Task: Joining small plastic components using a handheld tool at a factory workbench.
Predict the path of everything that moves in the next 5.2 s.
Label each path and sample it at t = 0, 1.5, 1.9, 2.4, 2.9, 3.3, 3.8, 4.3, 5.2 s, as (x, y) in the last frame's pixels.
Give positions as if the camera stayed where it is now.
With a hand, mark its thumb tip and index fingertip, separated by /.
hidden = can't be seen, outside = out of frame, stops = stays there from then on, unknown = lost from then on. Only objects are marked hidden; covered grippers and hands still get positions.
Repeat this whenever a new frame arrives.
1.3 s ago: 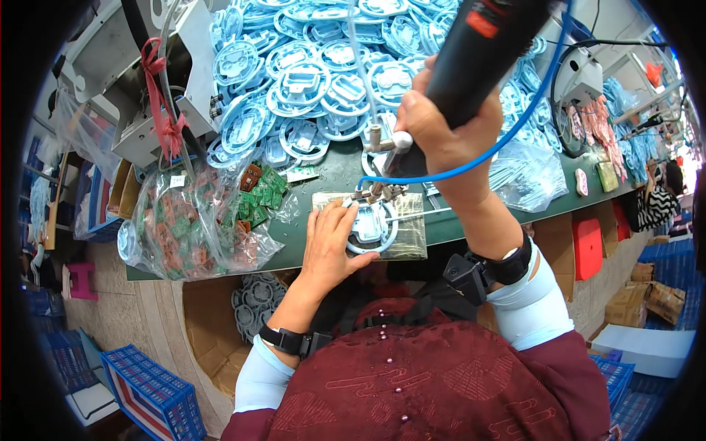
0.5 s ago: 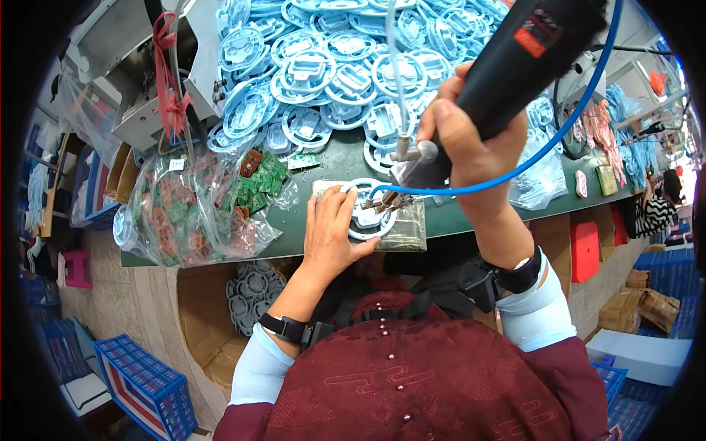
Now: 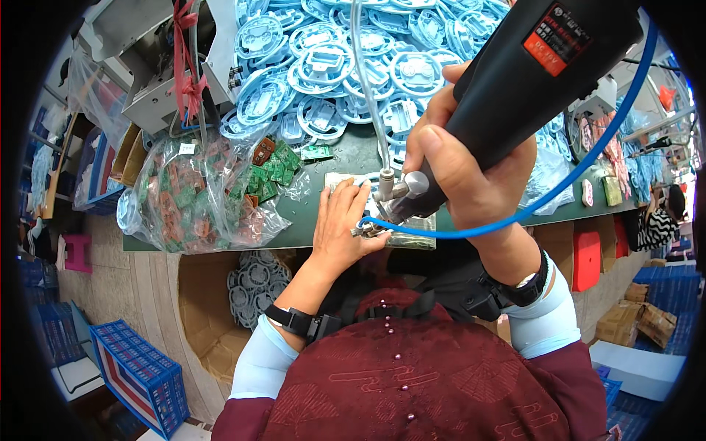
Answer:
black electric screwdriver: (513, 94) (531, 75) (556, 75) (556, 48) (540, 60) (530, 42) stops
light blue plastic disc with attached rod: (373, 206) (375, 202) (376, 201) (380, 206) (376, 204) (353, 208) (376, 210) (369, 193) hidden
light blue plastic disc: (401, 151) (401, 151) (401, 151) (401, 151) (401, 151) (401, 151) (401, 151) (401, 151) (393, 195)
left hand: (384, 238)/(368, 188) (398, 231)/(404, 215) (396, 230)/(403, 212) (401, 202)/(396, 182) (380, 228)/(366, 185) (343, 227)/(340, 194) (363, 230)/(367, 201) (352, 197)/(369, 213) (280, 157)/(284, 153)
right hand: (426, 132)/(443, 65) (473, 90)/(487, 56) (487, 88)/(501, 52) (488, 66)/(492, 32) (492, 71)/(511, 53) (523, 151)/(525, 140) (378, 228)/(389, 224) (394, 218)/(392, 190) (413, 222)/(406, 209)

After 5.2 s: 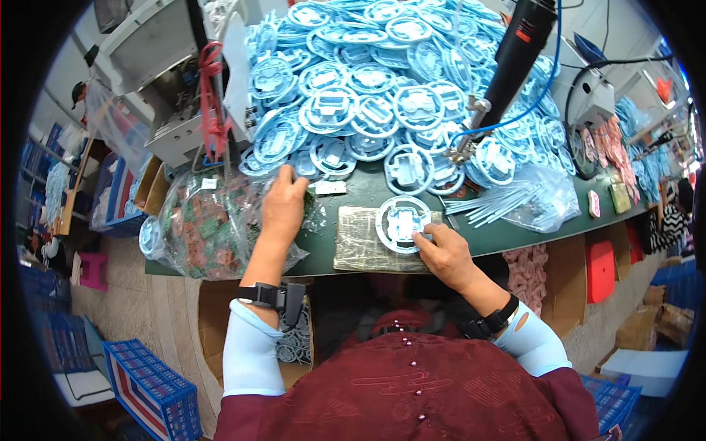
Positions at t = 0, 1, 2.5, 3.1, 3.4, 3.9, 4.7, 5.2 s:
light blue plastic disc: (404, 224) (425, 223) (399, 241) stops
small brown circuit board: hidden (374, 251) (397, 241) stops
left hand: (298, 190)/(302, 186) (370, 250)/(372, 240) (394, 245)/(396, 237) (396, 263)/(398, 236) (402, 275)/(397, 235) stops
right hand: (423, 248)/(417, 236) (457, 235)/(439, 211) (418, 265)/(417, 253) (489, 225)/(487, 214) (491, 219)/(491, 218) (490, 217)/(491, 216) (435, 238)/(433, 233) (429, 242)/(429, 237)

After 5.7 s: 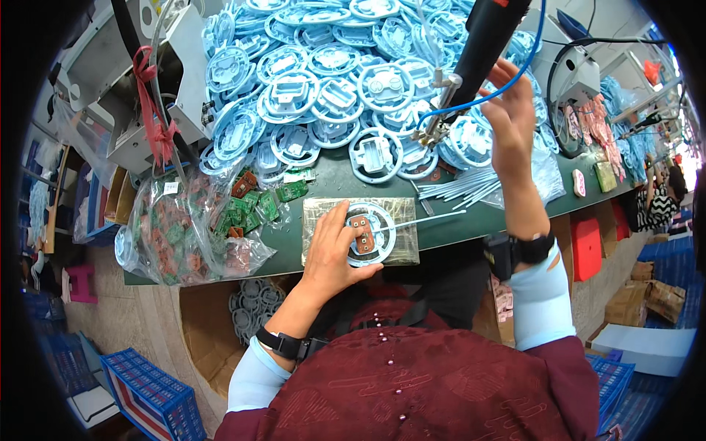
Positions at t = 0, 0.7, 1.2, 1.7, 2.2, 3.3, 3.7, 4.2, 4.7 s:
black electric screwdriver: (481, 53) (472, 74) (472, 90) (450, 59) (434, 57) (465, 94) (466, 93) (465, 111) (482, 100)
small brown circuit board: (362, 234) (362, 235) (364, 239) (365, 235) hidden (362, 220) stops
right hand: (485, 98)/(498, 62) (410, 106)/(413, 52) (398, 136)/(410, 83) (386, 94)/(393, 41) (373, 91)/(380, 42) (396, 130)/(404, 66) (397, 131)/(405, 68) (386, 153)/(400, 85) (413, 134)/(425, 69)

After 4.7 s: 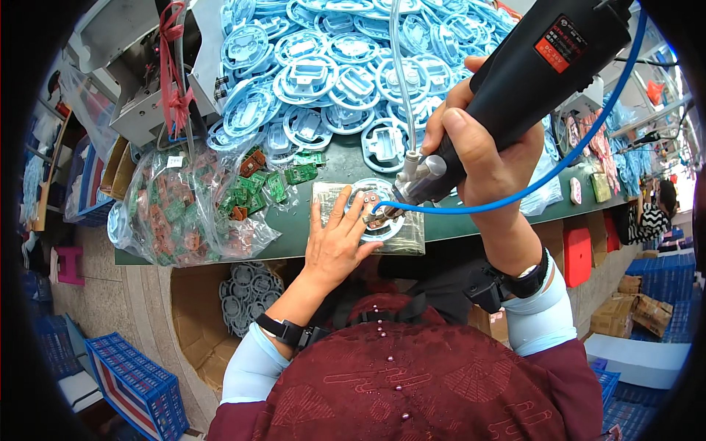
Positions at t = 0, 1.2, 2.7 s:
black electric screwdriver: (513, 94) (491, 20) (491, 20)
left hand: (377, 246)/(369, 219) (270, 126)/(261, 115) (312, 154)/(309, 129)
right hand: (450, 116)/(463, 60) (494, 134)/(516, 108) (501, 118)/(513, 123)

